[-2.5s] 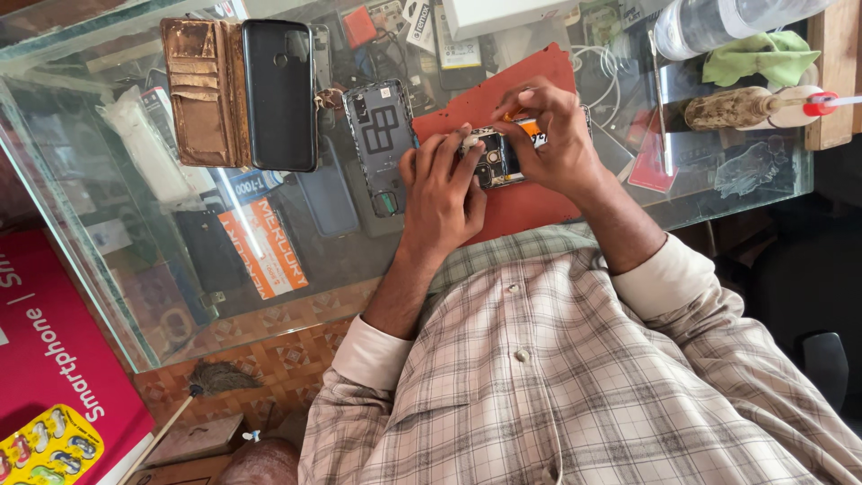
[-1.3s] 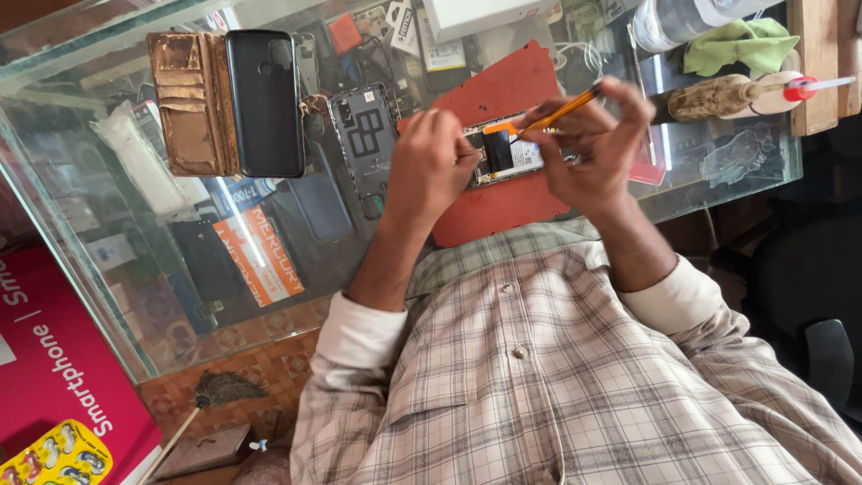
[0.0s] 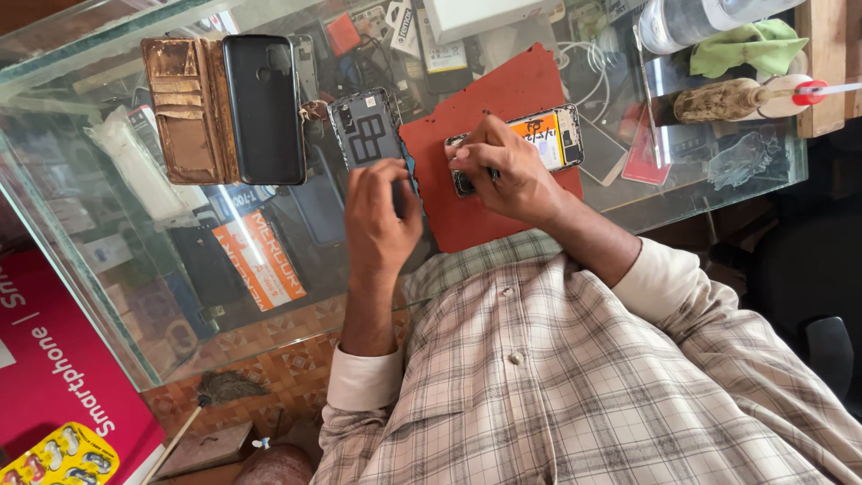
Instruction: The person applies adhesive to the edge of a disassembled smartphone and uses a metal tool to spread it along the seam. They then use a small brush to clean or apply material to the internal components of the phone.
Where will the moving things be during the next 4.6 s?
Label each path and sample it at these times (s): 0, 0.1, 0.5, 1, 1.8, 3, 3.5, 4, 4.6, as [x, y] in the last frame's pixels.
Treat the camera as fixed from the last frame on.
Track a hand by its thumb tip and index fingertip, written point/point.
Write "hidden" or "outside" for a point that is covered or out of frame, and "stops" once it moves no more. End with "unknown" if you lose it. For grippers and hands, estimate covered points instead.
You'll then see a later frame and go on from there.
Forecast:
left hand: [407, 183]/[401, 172] [435, 187]/[421, 173] [475, 195]/[461, 168] [476, 194]/[461, 169] [474, 192]/[458, 168] [455, 151]/[450, 151] [451, 148]/[445, 146] [454, 157]/[450, 155] [451, 159]/[453, 161]
right hand: [459, 161]/[457, 150] [464, 167]/[466, 154] [461, 163]/[468, 145] [462, 157]/[470, 139] [459, 161]/[472, 125] [563, 125]/[591, 98] [588, 111]/[599, 97] stops

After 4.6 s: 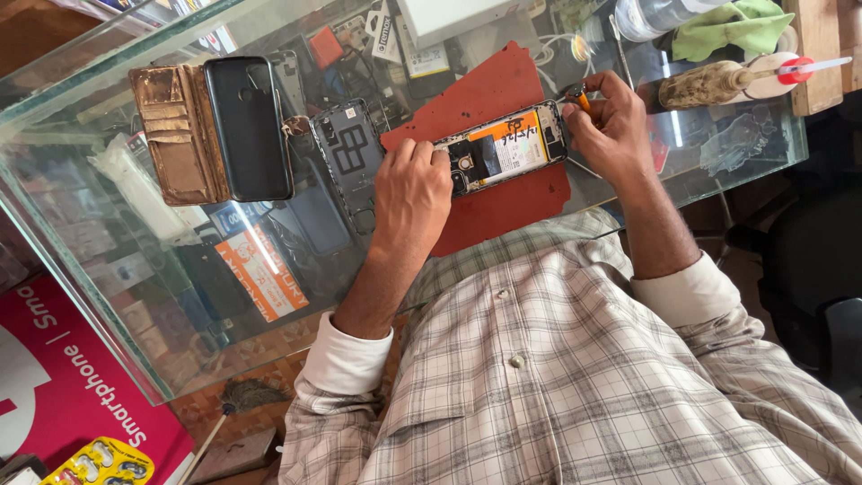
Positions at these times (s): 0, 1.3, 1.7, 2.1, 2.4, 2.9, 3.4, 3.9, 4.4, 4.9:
opened smartphone with orange battery label: [501, 150] [484, 160] [483, 159] [484, 159] [481, 162] [483, 156] [477, 158] [476, 159] [469, 168] [495, 165]
orange-handled screwdriver: [582, 101] [550, 216] [520, 228] [514, 226] [517, 222] [500, 239] [501, 237] [538, 175] [474, 177] [551, 138]
left hand: [433, 168]/[435, 170] [441, 144]/[431, 116] [446, 140]/[453, 92] [441, 146]/[468, 88] [440, 144]/[459, 90] [443, 151]/[474, 94] [429, 150]/[449, 92] [423, 171]/[428, 137] [408, 206]/[417, 197] [444, 160]/[441, 155]
right hand: [568, 106]/[578, 93] [545, 223]/[535, 198] [517, 232]/[511, 215] [503, 241]/[513, 217] [503, 237]/[519, 214] [499, 242]/[478, 208] [501, 231]/[491, 211] [529, 178]/[528, 152] [470, 210]/[485, 121] [548, 154]/[537, 132]

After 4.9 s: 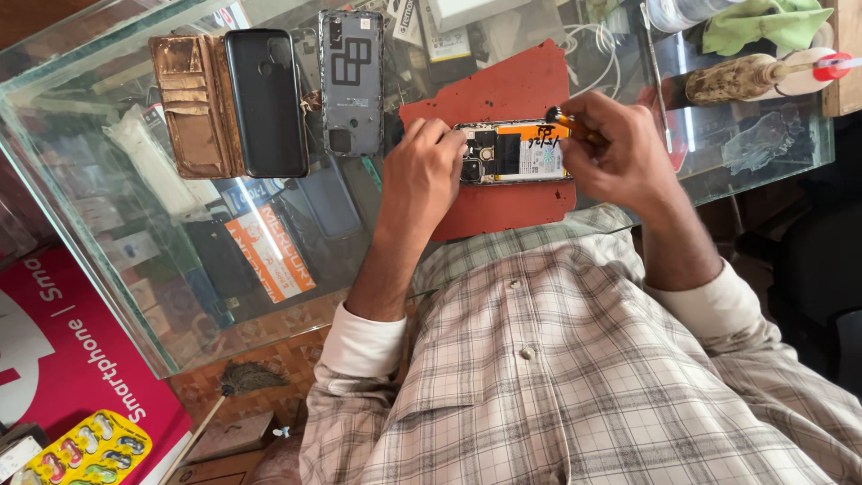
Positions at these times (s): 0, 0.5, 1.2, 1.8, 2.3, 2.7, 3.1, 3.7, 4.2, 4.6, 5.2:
orange-handled screwdriver: [574, 127] [630, 122] [658, 167] [743, 116] [641, 175] [634, 169] [632, 168] [634, 144] [631, 144] [659, 132] [739, 105]
crusty brown glue bottle: [729, 79] [729, 79] [729, 79] [744, 72] [625, 193] [621, 186] [617, 185] [628, 171] [623, 171] [644, 156] [702, 114]
left hand: [462, 145]/[459, 140] [461, 151]/[461, 147] [508, 185]/[481, 129] [507, 184]/[477, 130] [507, 186]/[475, 133] [508, 187]/[476, 134] [508, 186]/[488, 135] [508, 186]/[491, 136] [508, 185]/[491, 137] [549, 196]/[550, 126] [550, 176]/[552, 136]
right hand: [570, 143]/[560, 120] [622, 134]/[616, 115] [645, 141]/[659, 134] [712, 94]/[770, 74] [612, 203]/[638, 181] [608, 198]/[632, 180] [607, 197]/[633, 183] [611, 181]/[641, 164] [612, 179]/[643, 162] [631, 161]/[656, 151] [686, 139]/[714, 104]

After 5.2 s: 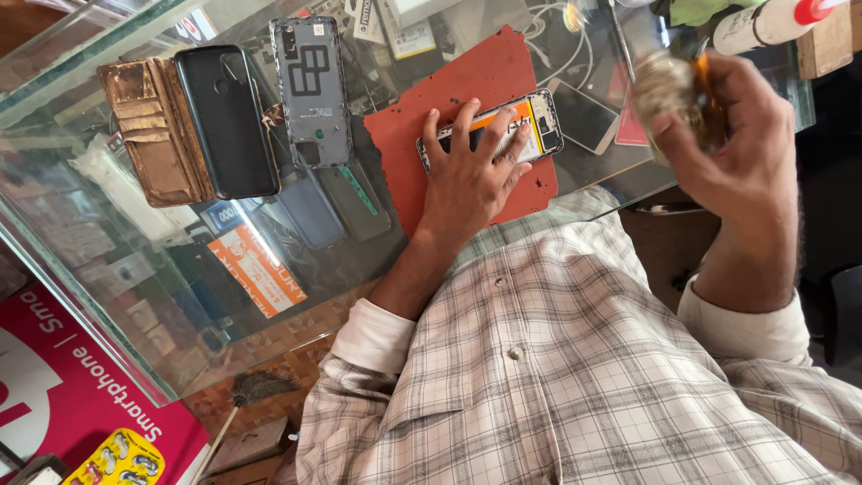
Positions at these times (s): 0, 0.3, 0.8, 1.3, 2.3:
orange-handled screwdriver: [704, 81] [661, 72] [828, 102] [789, 132] [713, 189]
crusty brown glue bottle: [667, 94] [630, 77] [620, 89] stops
white squeeze bottle with red cap: [761, 23] [761, 23] [761, 23] [818, 57] [644, 149]
right hand: [655, 120]/[680, 81] [607, 93]/[654, 58] [731, 72]/[821, 60] [765, 89]/[820, 60] [663, 150]/[653, 141]

